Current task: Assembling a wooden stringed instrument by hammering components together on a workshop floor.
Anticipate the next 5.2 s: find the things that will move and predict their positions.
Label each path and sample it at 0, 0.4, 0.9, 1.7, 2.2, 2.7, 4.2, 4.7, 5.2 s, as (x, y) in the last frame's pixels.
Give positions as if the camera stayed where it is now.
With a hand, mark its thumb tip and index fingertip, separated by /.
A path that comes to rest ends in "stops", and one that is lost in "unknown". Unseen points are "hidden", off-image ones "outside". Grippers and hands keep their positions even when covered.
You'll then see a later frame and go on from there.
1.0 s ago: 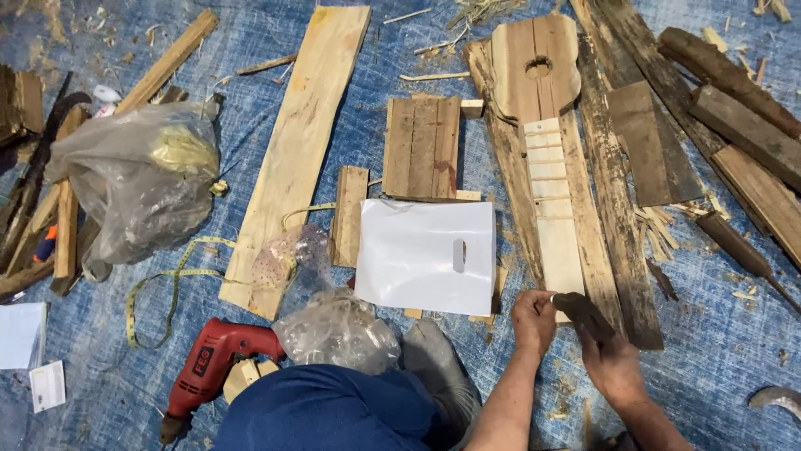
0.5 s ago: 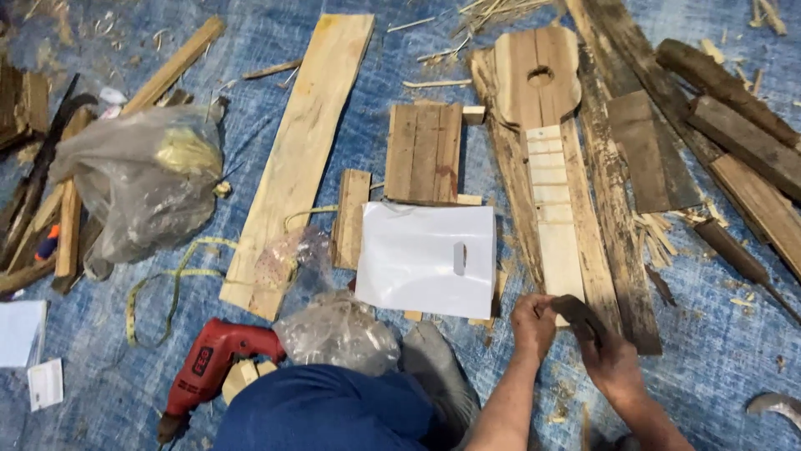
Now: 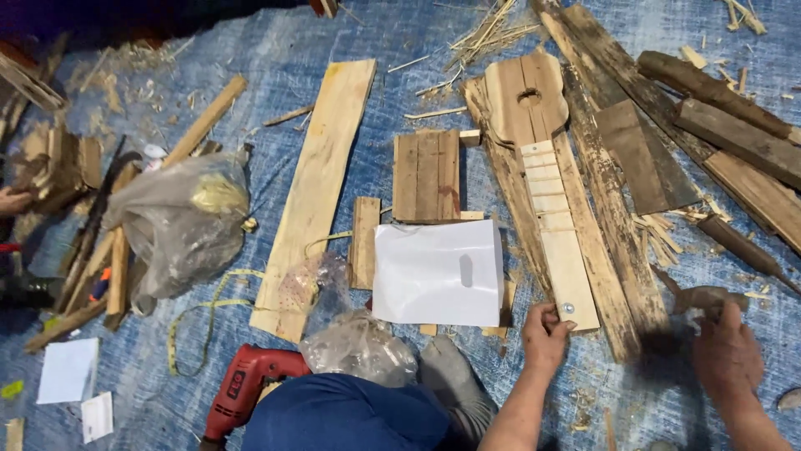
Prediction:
claw hammer: (710, 304) (705, 334) (705, 334) (705, 334) (705, 334) hidden hidden hidden hidden
left hand: (570, 325)/(554, 307) (559, 324)/(554, 318) (557, 325)/(552, 316) (544, 356)/(529, 342) unknown
right hand: (704, 324)/(719, 310) (630, 311)/(623, 301) (588, 316)/(588, 303) (582, 319)/(582, 306) (546, 347)/(541, 325) (520, 341)/(511, 323) (530, 289)/(520, 278) stops

